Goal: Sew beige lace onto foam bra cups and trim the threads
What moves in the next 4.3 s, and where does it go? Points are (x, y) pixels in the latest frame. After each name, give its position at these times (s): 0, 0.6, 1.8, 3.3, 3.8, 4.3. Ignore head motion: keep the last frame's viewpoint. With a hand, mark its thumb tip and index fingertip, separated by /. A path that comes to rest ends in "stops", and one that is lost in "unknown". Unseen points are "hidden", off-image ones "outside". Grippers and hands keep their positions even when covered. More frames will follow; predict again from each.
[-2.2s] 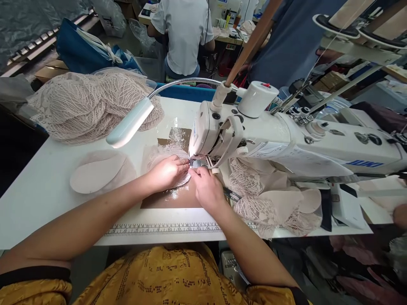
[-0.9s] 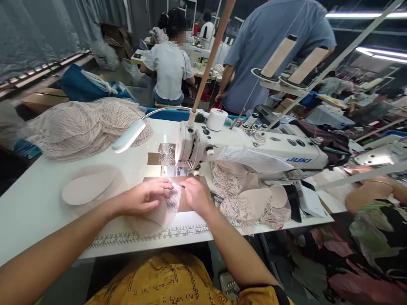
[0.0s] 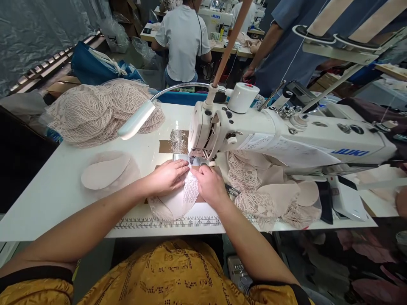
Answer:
beige lace-covered foam bra cup: (173, 195) (171, 182) (165, 178) (166, 169) (165, 160) (166, 154)
left hand: (186, 182)/(190, 169) (178, 174)/(188, 168) (182, 190)/(189, 187) unknown
right hand: (200, 177)/(190, 169) (201, 175)/(192, 169) (199, 196)/(189, 190) (201, 183)/(191, 178) (200, 177)/(191, 171) (199, 175)/(190, 167)

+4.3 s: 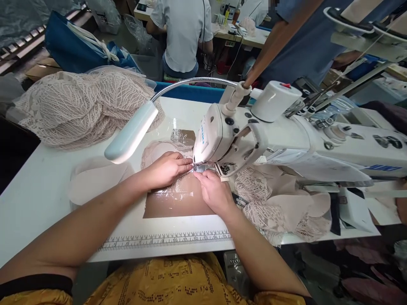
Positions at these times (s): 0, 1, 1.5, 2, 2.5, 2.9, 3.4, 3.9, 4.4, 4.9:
beige lace-covered foam bra cup: (166, 159) (171, 191) (171, 186) (171, 174) (173, 168) (172, 166) (171, 165) (170, 167) (169, 164) (168, 162)
left hand: (184, 170)/(195, 167) (187, 185)/(193, 181) (186, 183)/(195, 174) (187, 179)/(195, 175) (189, 178)/(195, 173) (187, 178)/(193, 172) (187, 186)/(192, 182) (190, 186)/(195, 178) (189, 185)/(195, 176) (189, 182)/(195, 174)

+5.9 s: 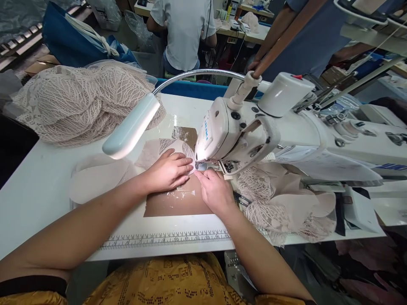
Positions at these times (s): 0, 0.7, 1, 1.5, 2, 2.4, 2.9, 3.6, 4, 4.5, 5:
beige lace-covered foam bra cup: (166, 158) (161, 151) (152, 149) (149, 147) stops
beige lace-covered foam bra cup: (101, 180) (101, 180) (101, 180) (119, 214) (178, 200) (178, 196) (181, 201) (175, 194) (172, 187) (171, 185) (171, 181)
left hand: (189, 176)/(194, 168) (176, 158)/(181, 151) (160, 160)/(159, 143) (106, 211)/(93, 214) (180, 191)/(197, 179) (184, 178)/(185, 178) (195, 188)/(195, 183) (190, 186)/(196, 167) (184, 181)/(191, 175) (189, 186)/(193, 175) (192, 184)/(198, 176)
right hand: (204, 182)/(195, 171) (204, 180)/(194, 173) (203, 180)/(195, 174) (202, 181)/(195, 174) (195, 199)/(195, 205) (196, 194)/(197, 199) (200, 185)/(200, 187) (198, 182)/(197, 172) (208, 179)/(200, 172) (206, 183)/(195, 180) (208, 178)/(199, 171)

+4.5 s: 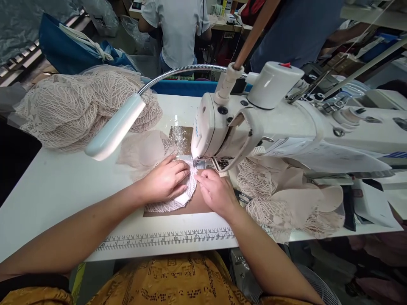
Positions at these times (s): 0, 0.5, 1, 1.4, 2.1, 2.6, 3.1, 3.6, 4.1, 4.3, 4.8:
beige lace-covered foam bra cup: (170, 185) (170, 181) (170, 180) (171, 176) (172, 170) (171, 167) stops
left hand: (187, 185)/(191, 174) (189, 183)/(196, 175) (189, 185)/(197, 174) (188, 180)/(196, 172) (189, 175)/(195, 169) (185, 185)/(191, 166) (181, 181)/(189, 176) (187, 181)/(194, 170) (187, 186)/(191, 173) (184, 189)/(184, 181) (181, 178)/(174, 185)
right hand: (204, 182)/(194, 179) (206, 176)/(197, 170) (203, 179)/(193, 171) (201, 177)/(193, 169) (202, 178)/(193, 170) (204, 180)/(194, 172) (201, 181)/(190, 174) (203, 178)/(194, 169) (203, 186)/(193, 181) (193, 196)/(188, 191) (191, 198)/(187, 189)

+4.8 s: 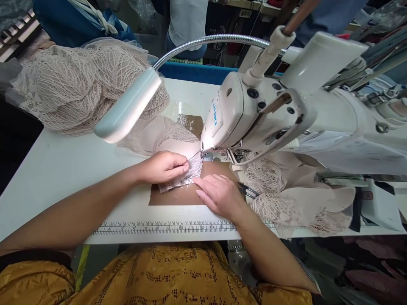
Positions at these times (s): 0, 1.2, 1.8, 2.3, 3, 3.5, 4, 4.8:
beige lace-covered foam bra cup: (179, 157) (177, 156) (178, 157) (179, 154) (177, 151) (176, 149) (176, 157) (176, 170)
left hand: (189, 169)/(181, 176) (191, 184)/(192, 182) (193, 170)/(203, 165) (194, 170)/(203, 164) (190, 162)/(201, 159) (189, 160)/(198, 154) unknown
right hand: (198, 190)/(193, 181) (211, 185)/(200, 182) (207, 188)/(198, 184) (208, 183)/(200, 179) (212, 171)/(201, 161) (212, 172)/(202, 162) (212, 174)/(203, 166) (208, 179)/(201, 176)

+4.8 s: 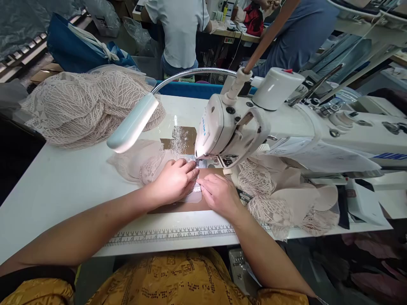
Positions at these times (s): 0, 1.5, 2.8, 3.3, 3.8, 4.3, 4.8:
beige lace-covered foam bra cup: (173, 178) (176, 171) (168, 153) (159, 153) (169, 192) (171, 193) (167, 206)
black thread snips: (244, 197) (244, 197) hidden hidden hidden (230, 193) (197, 183)
left hand: (196, 179)/(198, 172) (192, 183)/(196, 173) (185, 168)/(190, 158) (177, 161)/(180, 155) (174, 212)/(185, 208) (176, 174)/(179, 159) (183, 186)/(186, 183)
right hand: (203, 185)/(197, 183) (200, 186)/(199, 190) (199, 186)/(196, 173) (245, 194)/(233, 184) (236, 194)/(228, 189) (230, 198)/(221, 183) (196, 187)/(190, 177)

